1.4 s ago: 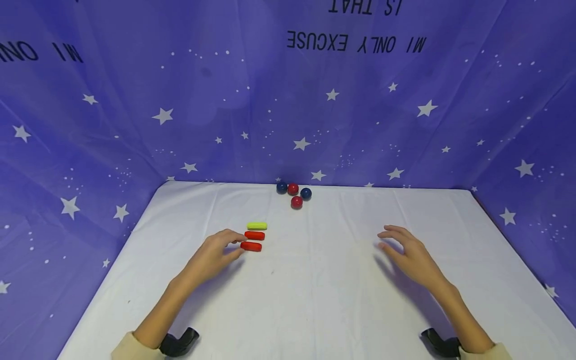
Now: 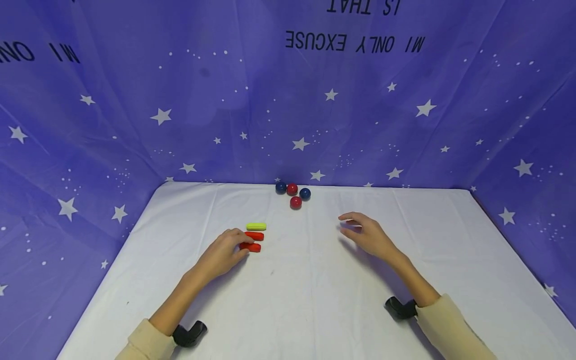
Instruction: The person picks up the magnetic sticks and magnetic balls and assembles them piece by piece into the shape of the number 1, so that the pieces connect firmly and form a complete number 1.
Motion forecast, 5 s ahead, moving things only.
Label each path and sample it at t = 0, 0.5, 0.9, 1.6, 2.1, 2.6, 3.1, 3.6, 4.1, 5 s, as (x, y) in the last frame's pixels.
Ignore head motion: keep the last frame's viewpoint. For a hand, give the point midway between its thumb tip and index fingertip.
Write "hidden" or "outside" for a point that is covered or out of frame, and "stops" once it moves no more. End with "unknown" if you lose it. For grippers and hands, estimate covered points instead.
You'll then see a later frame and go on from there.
red magnetic stick: (250, 247) (250, 247) (250, 247) (250, 247) (250, 247) (251, 249) (251, 249) (256, 249) (272, 248) (297, 246)
left hand: (248, 249) (249, 249) (250, 250) (250, 250) (250, 250) (250, 250) (250, 250) (256, 250) (272, 252) (297, 249)
right hand: (340, 225) (330, 216) (323, 210) (313, 199) (310, 193) (305, 192) (304, 193) (306, 193) (309, 194) (312, 197)

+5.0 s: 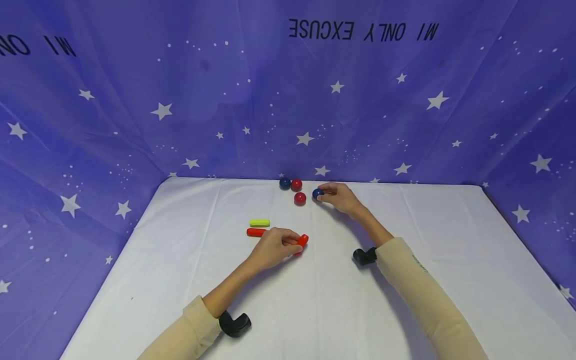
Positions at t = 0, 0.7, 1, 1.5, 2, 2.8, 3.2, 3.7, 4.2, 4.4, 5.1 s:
red magnetic stick: (301, 244) (313, 239) (318, 238) (323, 234) (324, 229) (328, 224) (329, 222) (329, 220) stops
blue magnetic ball: (318, 195) (320, 195) (321, 196) (323, 197) (325, 198) (326, 205) stops
left hand: (300, 246) (313, 240) (317, 238) (322, 235) (323, 230) (327, 225) (329, 223) (328, 220) (330, 220) (330, 220) (316, 214)
right hand: (317, 193) (319, 195) (321, 195) (323, 196) (324, 198) (326, 203) stops

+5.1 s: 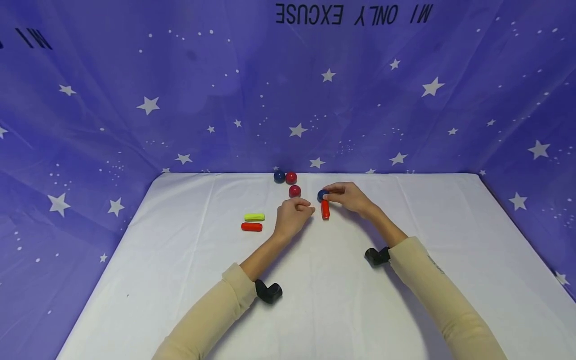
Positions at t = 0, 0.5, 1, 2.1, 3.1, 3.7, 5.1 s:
red magnetic ball: (295, 191) (295, 191) (295, 191) (298, 194) (312, 209) (323, 222) (329, 223)
left hand: (311, 207) (293, 194) (293, 191) (296, 193) (311, 210) (323, 223) (327, 225)

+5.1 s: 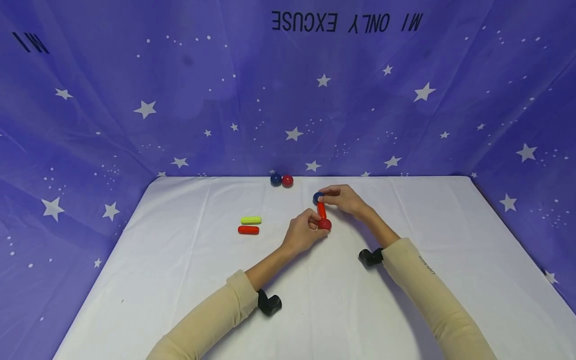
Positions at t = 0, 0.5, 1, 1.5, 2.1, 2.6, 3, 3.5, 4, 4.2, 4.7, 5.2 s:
left hand: (323, 227) (323, 227) (323, 227) (324, 227) (324, 227) (305, 222) (272, 225) (247, 232) stops
right hand: (318, 196) (318, 196) (328, 200) (326, 221) stops

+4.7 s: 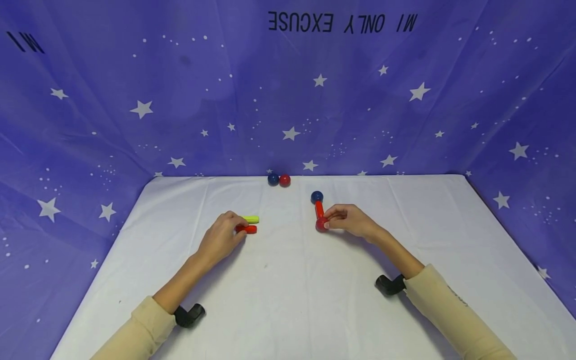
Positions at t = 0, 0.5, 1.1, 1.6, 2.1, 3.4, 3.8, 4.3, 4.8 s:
red magnetic stick: (247, 229) (247, 230) (258, 231) (282, 233) (303, 240) (323, 243) stops
left hand: (244, 231) (246, 232) (256, 233) (282, 237) (303, 240) (324, 242) stops

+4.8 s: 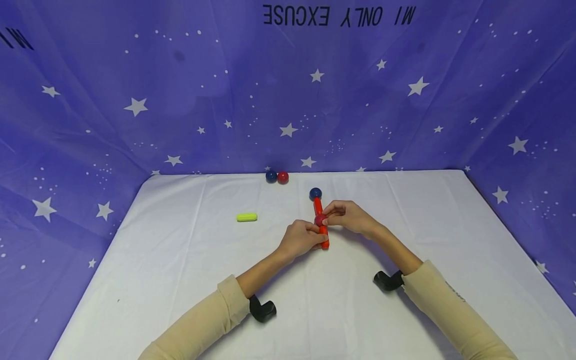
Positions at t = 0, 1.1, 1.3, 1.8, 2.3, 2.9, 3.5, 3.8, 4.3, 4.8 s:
left hand: (324, 238) (323, 238) (323, 238) (323, 238) (305, 220) (272, 181) (267, 174) (269, 174) (270, 174) (264, 174)

